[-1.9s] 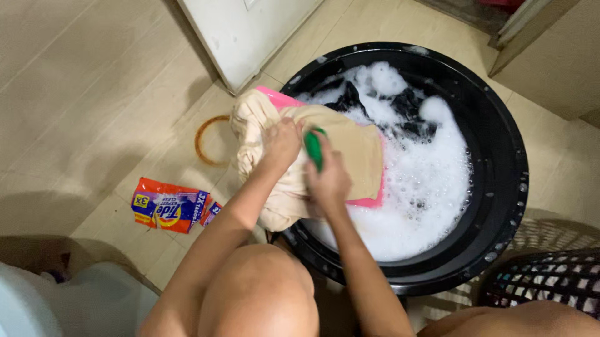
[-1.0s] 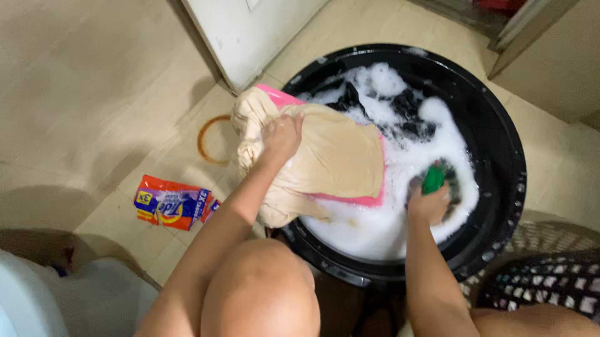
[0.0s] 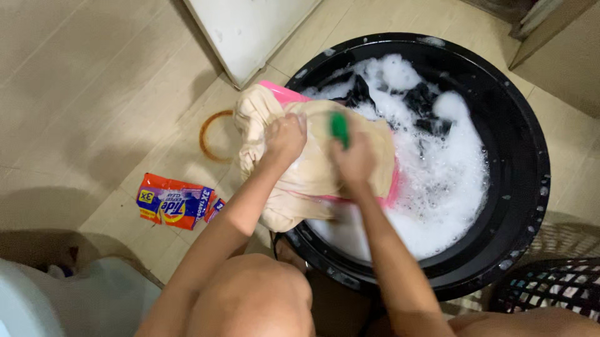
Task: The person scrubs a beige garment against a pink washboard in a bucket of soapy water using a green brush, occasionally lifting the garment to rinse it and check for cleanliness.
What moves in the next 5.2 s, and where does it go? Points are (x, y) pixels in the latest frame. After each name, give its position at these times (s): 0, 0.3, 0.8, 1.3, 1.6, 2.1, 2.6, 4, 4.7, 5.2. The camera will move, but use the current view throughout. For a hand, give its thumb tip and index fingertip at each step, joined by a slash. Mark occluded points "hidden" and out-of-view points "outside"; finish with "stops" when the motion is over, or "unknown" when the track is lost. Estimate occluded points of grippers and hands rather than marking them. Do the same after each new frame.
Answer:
green scrub brush: (339, 131) (326, 129) (313, 144) (313, 161) (423, 172) (323, 139) (316, 136) (313, 163) (411, 152) (388, 155)
right hand: (336, 140)/(348, 112) (324, 144)/(336, 116) (316, 156)/(332, 126) (315, 177)/(328, 147) (413, 176)/(442, 168) (319, 158)/(336, 132) (325, 152)/(337, 124) (317, 179)/(333, 148) (396, 154)/(412, 150) (380, 164)/(402, 141)

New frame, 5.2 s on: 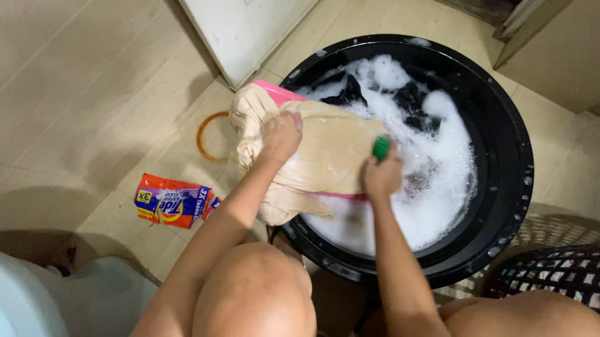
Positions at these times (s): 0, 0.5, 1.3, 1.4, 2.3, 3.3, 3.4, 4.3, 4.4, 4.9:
green scrub brush: (381, 151) (368, 134) (384, 163) (379, 163) (312, 182) (395, 142) (452, 110) (358, 176) (350, 187) (423, 188)
beige garment: (307, 152) (306, 150) (309, 151) (307, 153) (280, 158) (288, 136) (301, 120) (344, 115) (337, 117) (337, 137)
left hand: (298, 113)/(289, 124) (299, 115)/(290, 125) (299, 113)/(291, 124) (299, 114)/(291, 125) (223, 168)/(240, 177) (242, 105)/(273, 88) (243, 69)/(274, 62) (292, 86)/(286, 90) (287, 74)/(290, 75) (275, 103)/(281, 82)
right hand: (372, 160)/(393, 137) (362, 145)/(376, 129) (376, 174)/(395, 153) (367, 173)/(378, 164) (307, 175)/(294, 190) (405, 131)/(395, 131) (463, 98)/(445, 101) (359, 169)/(351, 171) (348, 180)/(345, 179) (423, 179)/(413, 176)

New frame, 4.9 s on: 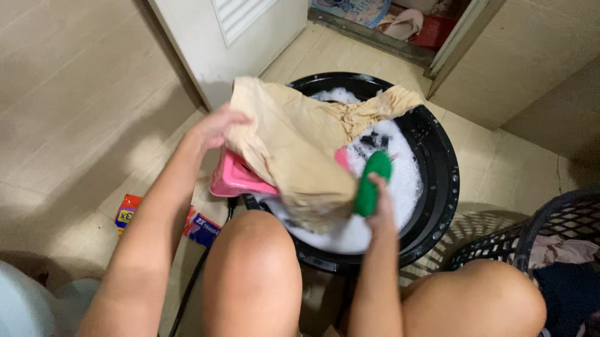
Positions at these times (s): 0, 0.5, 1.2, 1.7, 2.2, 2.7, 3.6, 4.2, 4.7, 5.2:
green scrub brush: (372, 183) (385, 152) (375, 192) (349, 179) (345, 170) (319, 141) (358, 217) (276, 154) (294, 159) (314, 174)
beige garment: (302, 145) (314, 148) (312, 142) (312, 143) (311, 144) (315, 141) (315, 148) (318, 145) stops
left hand: (252, 118)/(256, 104) (259, 146)/(253, 109) (257, 136)/(250, 139) (258, 136)/(252, 138) (261, 137)/(253, 137) (263, 137)/(255, 136) (269, 138)/(263, 149) (262, 138)/(265, 158) (274, 146)/(269, 148) (275, 147)/(267, 149)
right hand: (371, 175)/(364, 175) (379, 148)/(393, 154) (361, 189)/(376, 197) (335, 183)/(347, 165) (334, 175)/(345, 162) (310, 147)/(316, 144) (351, 211)/(366, 215) (268, 164)/(275, 137) (292, 175)/(304, 150) (305, 185)/(324, 165)

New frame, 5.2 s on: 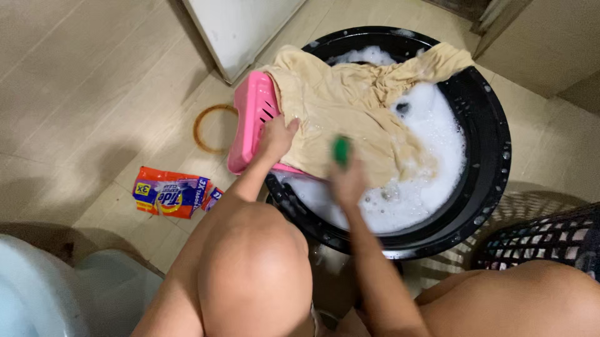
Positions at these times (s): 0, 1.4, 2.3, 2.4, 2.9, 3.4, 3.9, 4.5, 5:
green scrub brush: (341, 152) (349, 115) (325, 147) (369, 162) (368, 161) (399, 186) (379, 150) (315, 127) (309, 99)
right hand: (331, 164)/(354, 142) (343, 127)/(355, 101) (321, 161)/(335, 135) (358, 173)/(378, 150) (357, 173)/(382, 156) (383, 176)/(396, 175) (364, 157)/(383, 141) (324, 140)/(340, 113) (314, 111)/(321, 84)

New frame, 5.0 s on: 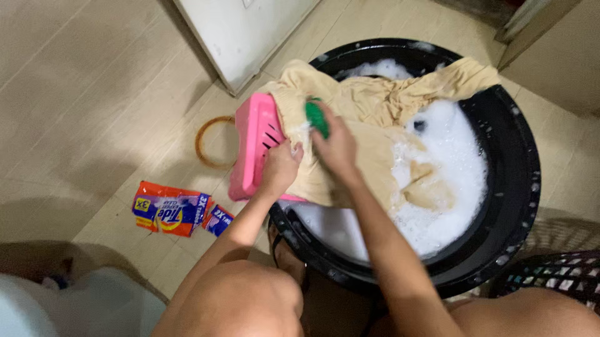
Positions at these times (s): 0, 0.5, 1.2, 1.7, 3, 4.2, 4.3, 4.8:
green scrub brush: (316, 119) (328, 149) (371, 191) (394, 195) (354, 104) (392, 169) (350, 156) (321, 167)
beige garment: (356, 131) (356, 132) (351, 134) (349, 133) (338, 126) (346, 135) stops
left hand: (302, 144)/(294, 150) (301, 142)/(294, 148) (302, 140)/(293, 145) (293, 107)/(291, 110) (333, 189)/(324, 186) (299, 143)/(283, 140) stops
right hand: (321, 132)/(329, 103) (325, 164)/(340, 136) (357, 202)/(385, 181) (387, 191)/(414, 190) (348, 115)/(369, 94) (382, 177)/(403, 161) (337, 172)/(353, 150) (316, 183)/(333, 154)

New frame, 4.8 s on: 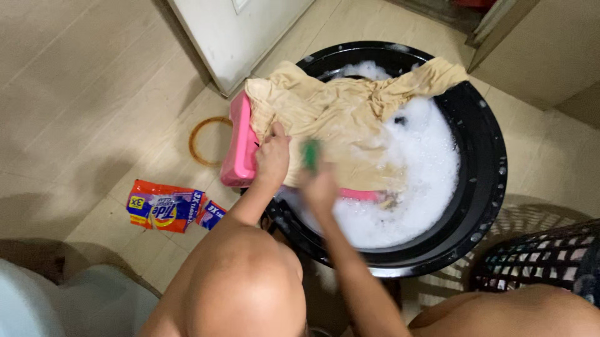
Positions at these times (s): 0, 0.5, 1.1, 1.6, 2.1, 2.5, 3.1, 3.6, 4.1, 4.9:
green scrub brush: (310, 155) (299, 144) (349, 129) (352, 151) (387, 165) (463, 87) (377, 188) (401, 194) (373, 178) (349, 174)
beige garment: (333, 125) (333, 126) (331, 121) (330, 123) (334, 121) (362, 105) (329, 126) stops
left hand: (290, 133)/(276, 134) (286, 135)/(276, 133) (291, 135)/(277, 133) (292, 141)/(278, 137) (296, 159)/(295, 158) (279, 78)/(280, 72) (282, 165)/(271, 156) (296, 146)/(276, 150) (286, 143)/(277, 151) (283, 141)/(276, 149)
right hand: (306, 170)/(321, 143) (306, 159)/(317, 130) (342, 137)/(355, 116) (343, 161)/(364, 137) (389, 158)/(391, 157) (467, 76)/(465, 73) (374, 181)/(392, 180) (393, 190)/(414, 196) (368, 181)/(389, 164) (344, 186)/(356, 162)

